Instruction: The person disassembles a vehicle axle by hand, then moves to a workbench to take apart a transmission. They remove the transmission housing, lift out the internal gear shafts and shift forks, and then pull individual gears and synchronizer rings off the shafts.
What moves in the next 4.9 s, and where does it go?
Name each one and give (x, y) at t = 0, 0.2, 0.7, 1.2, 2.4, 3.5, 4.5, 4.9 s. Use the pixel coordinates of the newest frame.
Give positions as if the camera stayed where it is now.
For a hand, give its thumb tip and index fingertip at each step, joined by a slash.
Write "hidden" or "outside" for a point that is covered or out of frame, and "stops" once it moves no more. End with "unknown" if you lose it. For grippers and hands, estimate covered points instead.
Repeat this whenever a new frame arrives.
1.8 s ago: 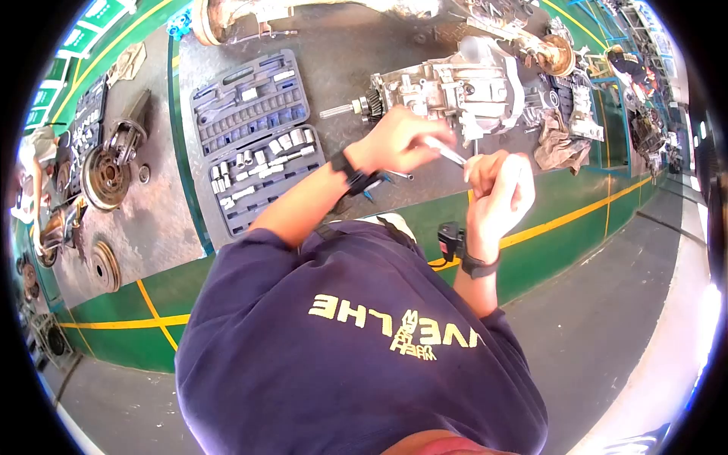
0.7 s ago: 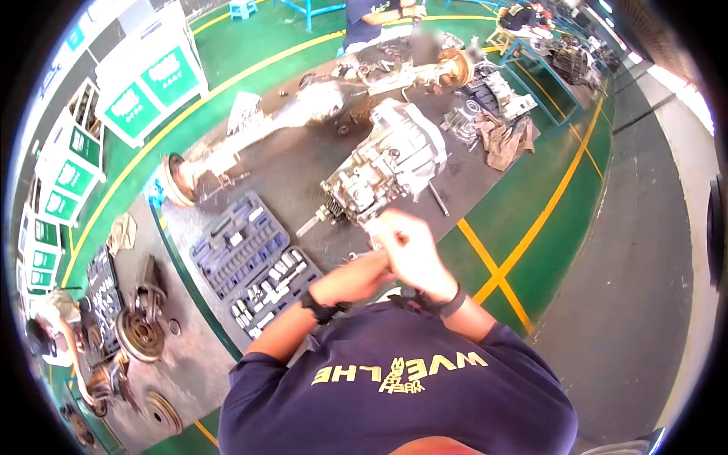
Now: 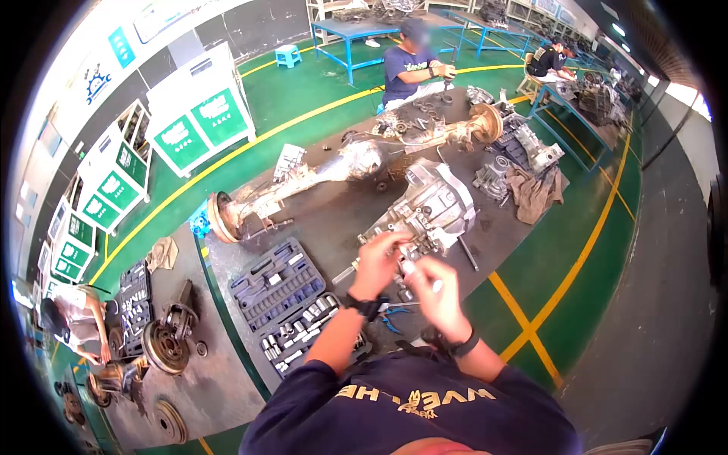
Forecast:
chrome crank-shaped speed wrench: (407, 264) (406, 276) (401, 276) (409, 296) (411, 279) (401, 256) (467, 237) (533, 187)
left hand: (404, 260)/(412, 246) (401, 288)/(408, 279) (401, 292)/(400, 283) (420, 309)/(423, 301) (423, 276)/(422, 255) (323, 290)/(326, 287) (388, 280)/(394, 272) (475, 252)/(469, 238)
right hand: (405, 271)/(408, 280) (417, 254)/(416, 268) (400, 256)/(404, 269) (393, 256)/(399, 272) (401, 314)/(413, 315) (426, 262)/(430, 273) (515, 219)/(504, 216) (582, 166)/(573, 150)

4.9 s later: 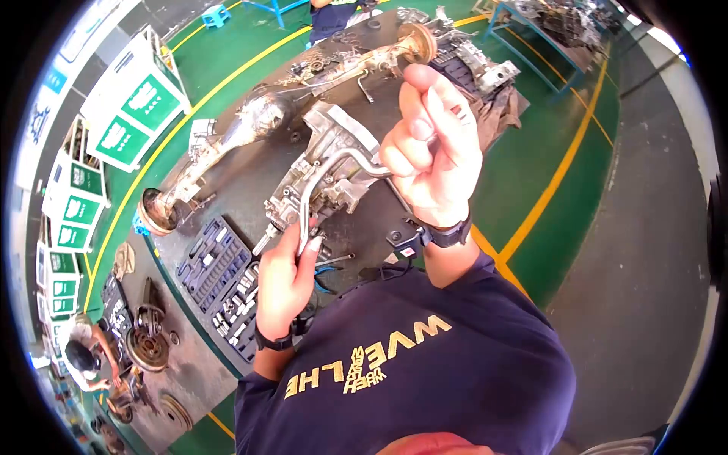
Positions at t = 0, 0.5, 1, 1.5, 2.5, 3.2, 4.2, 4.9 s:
chrome crank-shaped speed wrench: (339, 156) (403, 153) (410, 191) (420, 201) (419, 157) (429, 169) stops
metal gear shift cover assembly: (287, 210) (287, 210) (287, 210) (287, 210) (290, 209) (293, 217) (292, 220) (301, 252)
left hand: (313, 241)/(308, 222) (381, 200)/(377, 206) (392, 202)/(378, 206) (416, 198)/(413, 191) (307, 203)/(272, 222) (294, 214)/(275, 225) (296, 234)/(298, 248) (283, 290)/(286, 297)
right hand: (449, 97)/(416, 68) (525, 149)/(525, 136) (491, 161)/(486, 155) (435, 218)/(430, 211) (425, 191)/(437, 182) (356, 244)/(355, 240) (307, 237)/(312, 234) (322, 257)/(323, 259)

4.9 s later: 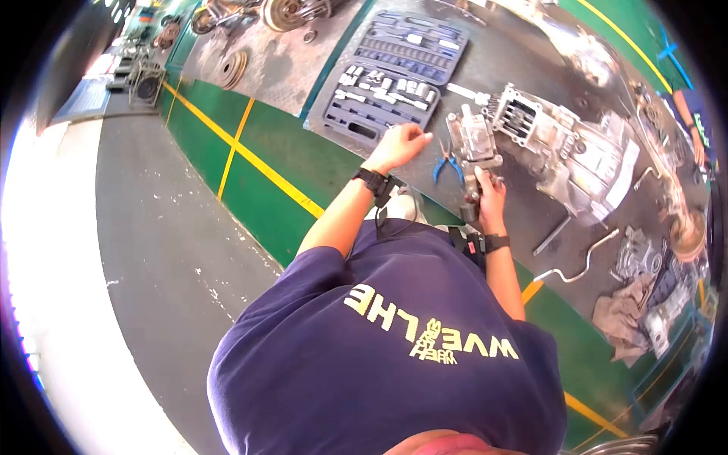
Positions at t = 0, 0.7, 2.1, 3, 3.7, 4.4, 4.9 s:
metal gear shift cover assembly: (474, 142) (332, 96) (327, 93) (326, 96) (322, 93) (325, 98) (330, 93)
left hand: (425, 133)/(417, 138) (311, 91)/(319, 99) (313, 81)/(322, 86) (327, 72)/(329, 73) (307, 102)/(308, 96) (309, 97)/(307, 97) (318, 102)/(316, 96)
right hand: (479, 170)/(476, 171) (331, 108)/(334, 115) (311, 104)/(317, 109) (319, 129)/(322, 139) (416, 187)/(415, 194) (420, 207)/(421, 216) (432, 195)/(432, 202)

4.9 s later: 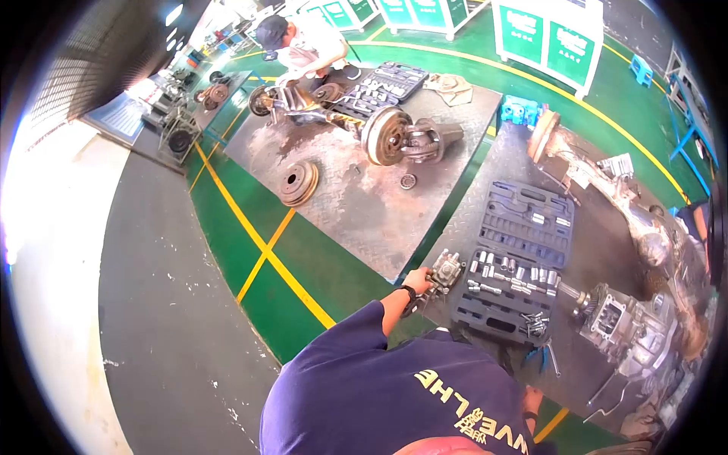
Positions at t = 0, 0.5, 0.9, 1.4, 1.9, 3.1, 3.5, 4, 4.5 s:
left hand: (434, 284)/(429, 273) (453, 268)/(441, 255) (578, 324)/(575, 307) (604, 341)/(620, 303) (606, 335)/(625, 302) (590, 324)/(590, 310) (609, 324)/(597, 313) stops
right hand: (529, 382)/(527, 387) (561, 390)/(560, 391) (609, 388)/(607, 389) (663, 360)/(669, 361) (670, 328)/(672, 337) stops

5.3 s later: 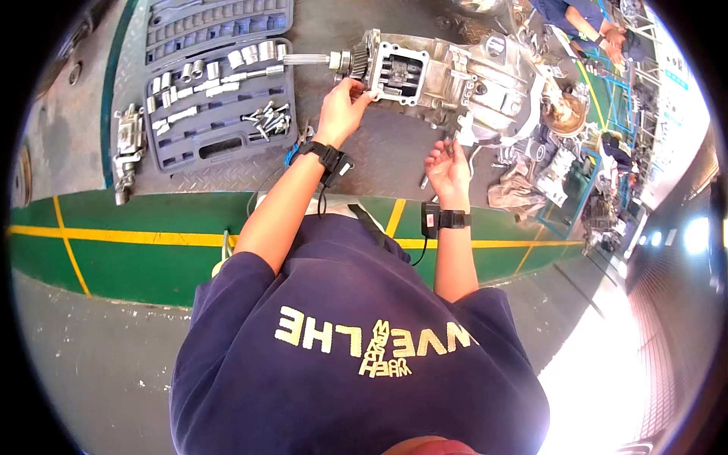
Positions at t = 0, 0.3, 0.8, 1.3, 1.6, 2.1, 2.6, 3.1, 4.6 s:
aluminium transmission with shaft: (455, 84) (458, 84) (457, 86) (480, 99) (468, 92) (460, 85) (455, 87) (458, 88) (412, 64)
left hand: (372, 93)/(360, 88) (372, 93)/(359, 87) (373, 93)/(361, 88) (428, 105)/(413, 97) (466, 115)/(443, 111) (447, 111)/(434, 109) (443, 113)/(431, 105) (450, 116)/(438, 108) (290, 48)/(297, 54)
right hand: (459, 141)/(445, 142) (457, 140)/(448, 147) (457, 141)/(443, 147) (524, 151)/(527, 153) (510, 103)/(502, 101) (513, 102)/(505, 103) (514, 106)/(509, 105) (517, 105)/(512, 104) (510, 135)/(519, 130)

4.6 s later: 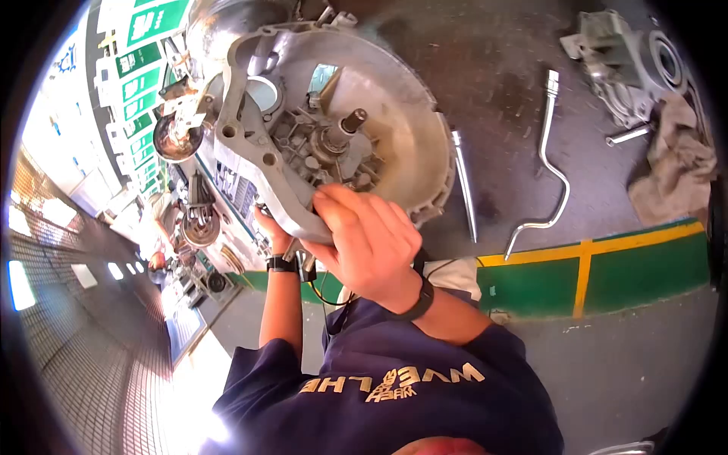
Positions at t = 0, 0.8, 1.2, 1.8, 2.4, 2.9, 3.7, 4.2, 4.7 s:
aluminium transmission with shaft: (324, 125) (343, 151) (354, 134) (287, 199) (284, 221) (307, 252) (328, 273) (339, 217) (346, 215)
straight chrome extension bar: (465, 185) (465, 185) (465, 185) (464, 176) (462, 166) (521, 170) (423, 235) (414, 200) (501, 169)
left hand: (257, 207)/(276, 190) (280, 209)/(272, 199) (291, 210)/(287, 198) (198, 278)/(196, 272) (185, 299)/(178, 292) (186, 313)/(179, 307) (223, 377)/(221, 372) (211, 287)/(214, 269) (225, 273)/(230, 249)
right hand: (313, 231)/(326, 199) (305, 198)/(331, 182) (289, 182)/(321, 168) (316, 193)/(337, 196) (436, 205)/(459, 202) (501, 215)/(516, 218) (443, 299)/(436, 316) (442, 261)/(450, 279) (495, 222)/(510, 220)

